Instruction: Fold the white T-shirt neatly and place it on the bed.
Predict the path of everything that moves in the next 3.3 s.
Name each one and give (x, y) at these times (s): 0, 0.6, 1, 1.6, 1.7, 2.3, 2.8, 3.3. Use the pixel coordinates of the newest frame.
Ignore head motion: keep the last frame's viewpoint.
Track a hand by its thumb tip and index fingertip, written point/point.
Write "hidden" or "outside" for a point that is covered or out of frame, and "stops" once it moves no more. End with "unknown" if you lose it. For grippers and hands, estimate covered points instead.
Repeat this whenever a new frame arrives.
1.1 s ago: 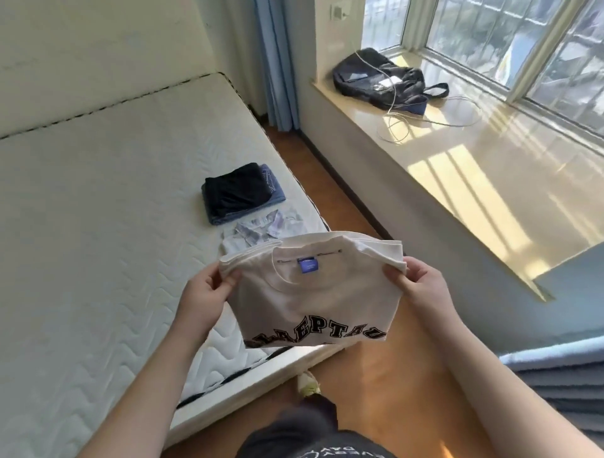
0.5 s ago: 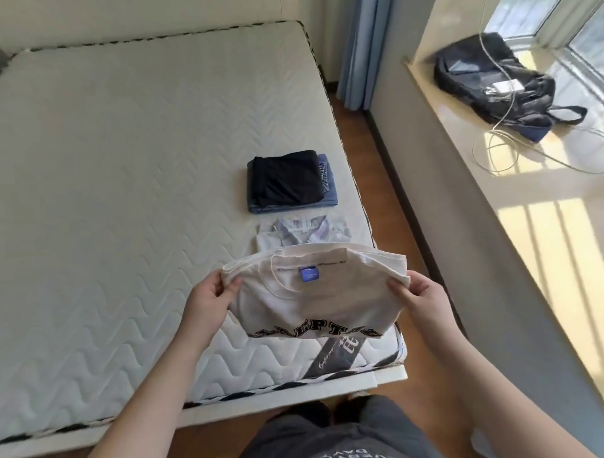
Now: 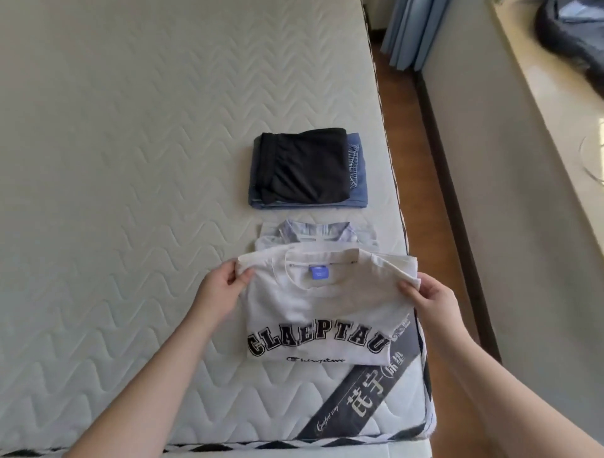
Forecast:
white T-shirt with black lettering: (323, 307) (320, 292) (320, 287) (319, 284) (319, 284) (322, 291) stops
left hand: (253, 270)/(258, 265) (270, 234)/(259, 241) (272, 306)/(265, 301) (266, 322)/(256, 333) (267, 329)/(255, 333) (305, 304)/(294, 281) (307, 327)/(294, 304) (306, 351)/(300, 328)
right hand: (397, 284)/(397, 290) (369, 236)/(375, 247) (365, 315)/(385, 328) (367, 333)/(384, 343) (368, 334)/(384, 345) (342, 296)/(353, 272) (328, 321)/(338, 296) (345, 357)/(346, 331)

